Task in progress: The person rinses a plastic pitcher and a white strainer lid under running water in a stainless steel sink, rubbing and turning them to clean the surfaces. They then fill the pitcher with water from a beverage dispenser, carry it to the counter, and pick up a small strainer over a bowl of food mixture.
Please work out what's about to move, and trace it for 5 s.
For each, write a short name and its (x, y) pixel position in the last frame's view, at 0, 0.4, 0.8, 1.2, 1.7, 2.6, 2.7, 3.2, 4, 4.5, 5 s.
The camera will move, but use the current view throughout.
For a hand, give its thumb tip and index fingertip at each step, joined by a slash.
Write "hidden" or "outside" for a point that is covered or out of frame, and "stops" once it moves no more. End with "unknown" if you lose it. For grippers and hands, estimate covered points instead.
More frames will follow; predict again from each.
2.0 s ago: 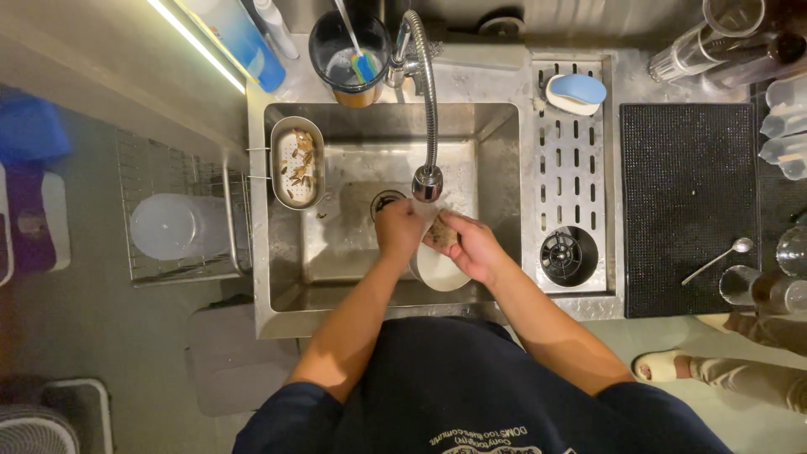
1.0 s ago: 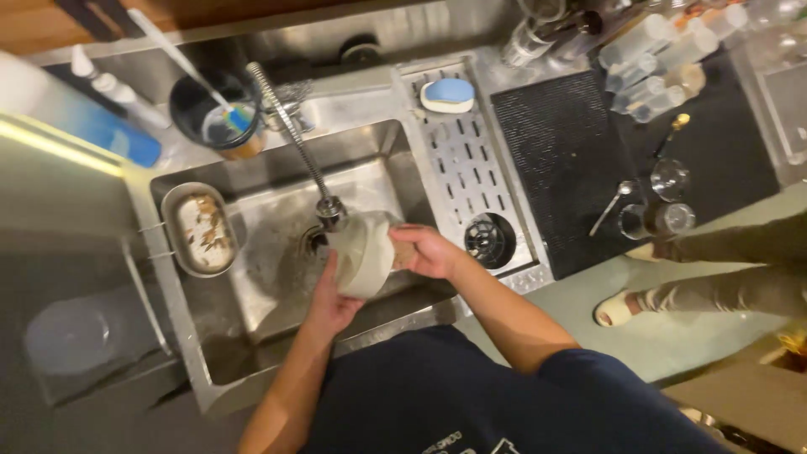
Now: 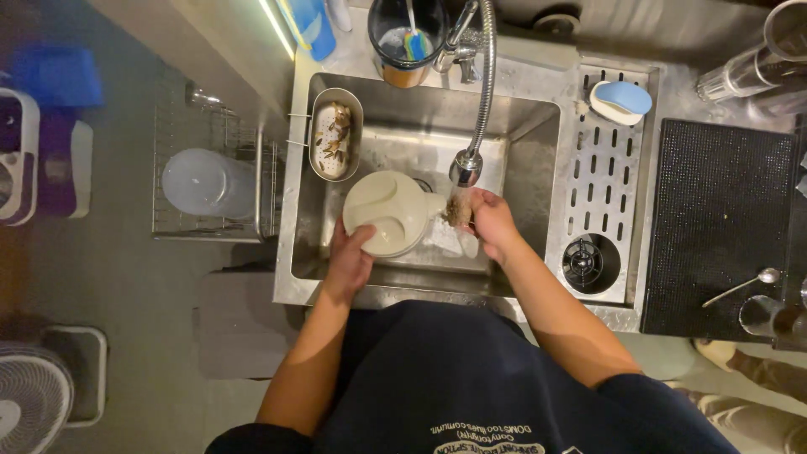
white plastic strainer lid: (386, 213) (391, 213) (399, 206) (401, 224) (399, 211) (419, 209) (431, 206) (472, 201) (441, 194) (438, 206) (433, 205)
brown scrubbing sponge: (458, 209) (446, 209) (412, 232) (424, 213) (394, 207) (440, 220) (445, 221) (464, 226) (445, 220) hidden hidden
left hand: (373, 229)/(363, 200) (351, 203)/(370, 196) (364, 198)/(386, 200) (365, 199)/(388, 211) (371, 189)/(392, 211) (370, 189)/(388, 190) (382, 193)/(395, 202) (462, 200)/(444, 190) (437, 194)/(423, 178) (447, 212)/(422, 178) (448, 210)/(422, 181)
right hand: (469, 195)/(458, 193) (455, 204)/(452, 199) (412, 234)/(415, 221) (417, 212)/(420, 198) (408, 214)/(404, 200) (469, 195)/(456, 193) (477, 193)/(467, 187) (462, 223)/(455, 213) (438, 221)/(439, 213) (459, 203)/(456, 194) (446, 224)/(436, 217)

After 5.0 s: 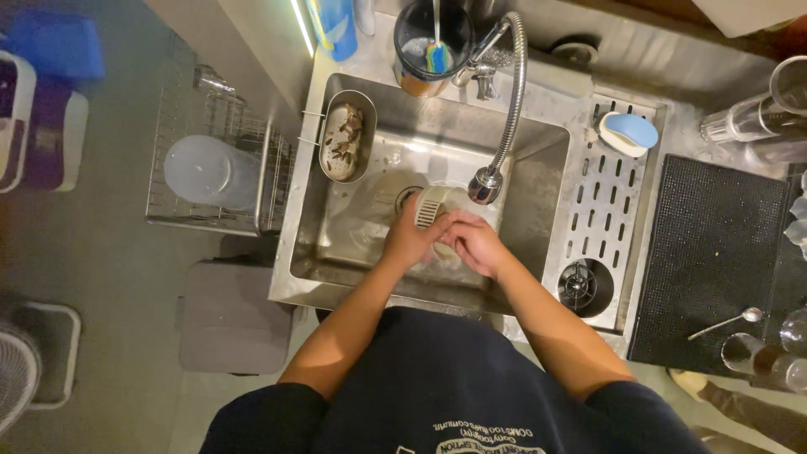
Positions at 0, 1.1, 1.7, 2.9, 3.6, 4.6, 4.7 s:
white plastic strainer lid: (435, 214) (438, 237) (434, 225) (419, 239) (427, 196) (417, 216) (417, 220)
brown scrubbing sponge: hidden (470, 216) (458, 210) hidden (432, 228) (478, 222) (477, 225)
left hand: (450, 221)/(425, 189) (426, 230)/(421, 206) (417, 227)/(405, 195) (406, 215)/(404, 195) (408, 212)/(382, 196) (396, 229)/(393, 208) (399, 226)/(402, 210)
right hand: (445, 233)/(436, 226) (461, 222)/(474, 201) (450, 209)/(462, 208) (430, 208)/(431, 199) (436, 217)/(437, 213) (480, 215)/(482, 201) (467, 217)/(470, 201)

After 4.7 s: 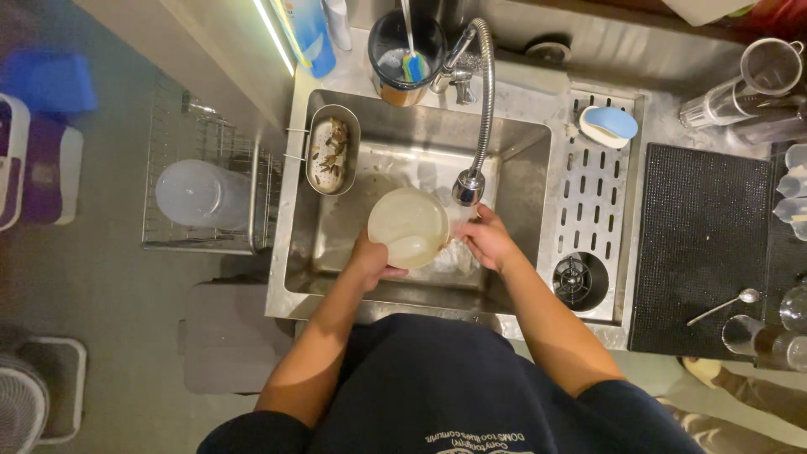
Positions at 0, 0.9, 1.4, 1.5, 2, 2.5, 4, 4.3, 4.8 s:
white plastic strainer lid: (409, 228) (362, 230) (343, 248) (342, 249) (404, 229) (437, 239) (436, 226) (435, 224) (447, 239)
brown scrubbing sponge: (469, 230) (427, 252) (424, 51) (398, 36) (395, 58) stops
left hand: (391, 236)/(393, 219) (339, 258)/(327, 224) (320, 278)/(311, 243) (319, 278)/(304, 243) (391, 231)/(378, 219) (449, 201)/(427, 209) (427, 228)/(419, 193) (423, 221)/(411, 192) (425, 231)/(429, 203)
right hand: (459, 222)/(461, 206) (427, 243)/(420, 237) (402, 65)/(410, 27) (380, 59)/(394, 19) (469, 212)/(461, 207) (446, 240)/(437, 237) (441, 237)/(436, 210) (440, 237)/(446, 232) (461, 211)/(460, 207)

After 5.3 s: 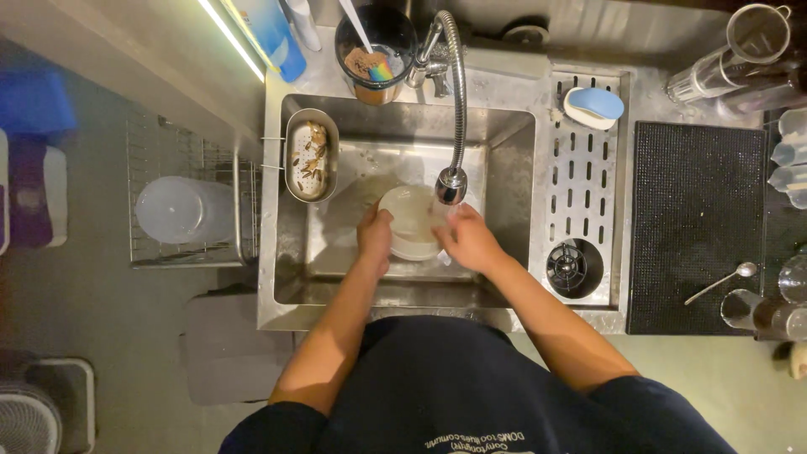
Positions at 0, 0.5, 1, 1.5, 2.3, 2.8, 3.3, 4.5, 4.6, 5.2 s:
white plastic strainer lid: (411, 222) (453, 233) (469, 216) (468, 221) (432, 231) (438, 226) (443, 236) (557, 202) (581, 194) (712, 213)
chrome sink faucet handle: (439, 81) (439, 81) (439, 81) (439, 81) (439, 81) (439, 81) (439, 81) (439, 81) (439, 81) (455, 58)
left hand: (390, 214)/(390, 197) (446, 197)/(441, 185) (471, 206)/(467, 197) (456, 231)/(455, 215) (423, 181)/(425, 178) (406, 183)/(410, 198) (402, 207)/(409, 204) (465, 214)/(462, 225) (457, 208)/(452, 214) (433, 56)/(444, 49)
right hand: (441, 230)/(439, 214) (451, 203)/(441, 208) (479, 188)/(461, 183) (470, 196)/(457, 191) (442, 175)/(441, 177) (450, 205)/(454, 187) (439, 199)/(458, 192) (493, 247)/(528, 218) (510, 247)/(546, 217) (591, 264)/(644, 242)

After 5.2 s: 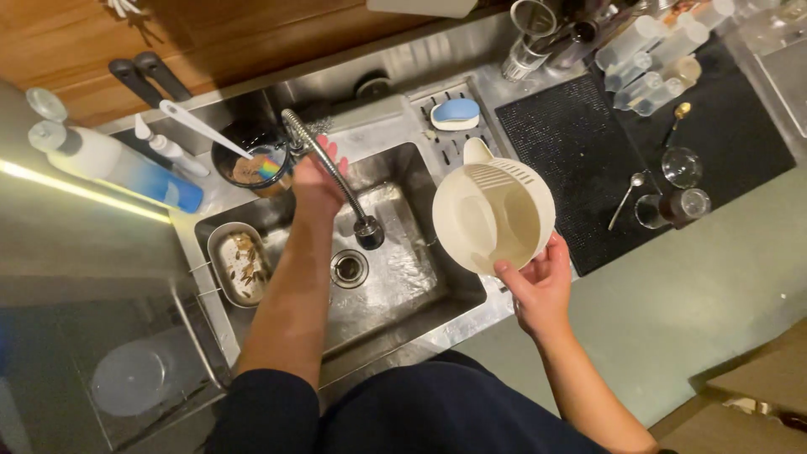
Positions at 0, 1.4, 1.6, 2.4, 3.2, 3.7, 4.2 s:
white plastic strainer lid: (493, 214) (408, 331) (435, 334) (566, 206) (678, 219) hidden hidden
clear plastic pitcher: (141, 375) hidden hidden hidden (789, 435) (785, 381) (690, 394)
chrome sink faucet handle: (315, 149) (332, 165) (332, 165) (332, 165) hidden hidden hidden
left hand: (313, 146)/(321, 135) (211, 358)/(115, 374) unknown
right hand: (500, 266)/(532, 228) (475, 345)/(471, 280) (435, 360)/(431, 317) (560, 220)/(554, 227) outside/(698, 437) outside (721, 445)/outside

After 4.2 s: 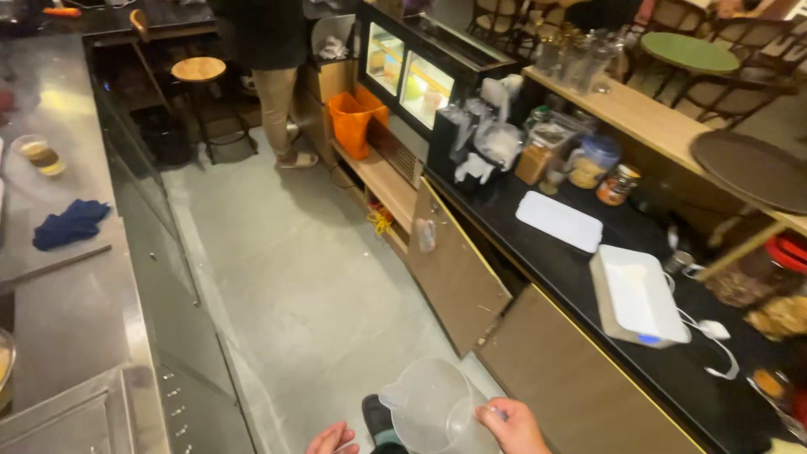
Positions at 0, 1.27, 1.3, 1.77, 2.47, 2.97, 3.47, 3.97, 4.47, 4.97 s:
clear plastic pitcher: (431, 406) outside outside outside outside stops
left hand: (335, 430)/(341, 426) (182, 73)/(150, 68) (180, 73)/(148, 69) (136, 74)/(108, 74) (115, 65)/(103, 75) (121, 76)/(104, 85) (136, 83)/(118, 92) (140, 79)/(118, 84) (144, 98)/(122, 103) (165, 107)/(148, 118)
right hand: (478, 415)/(487, 428) outside outside outside outside outside outside outside outside outside

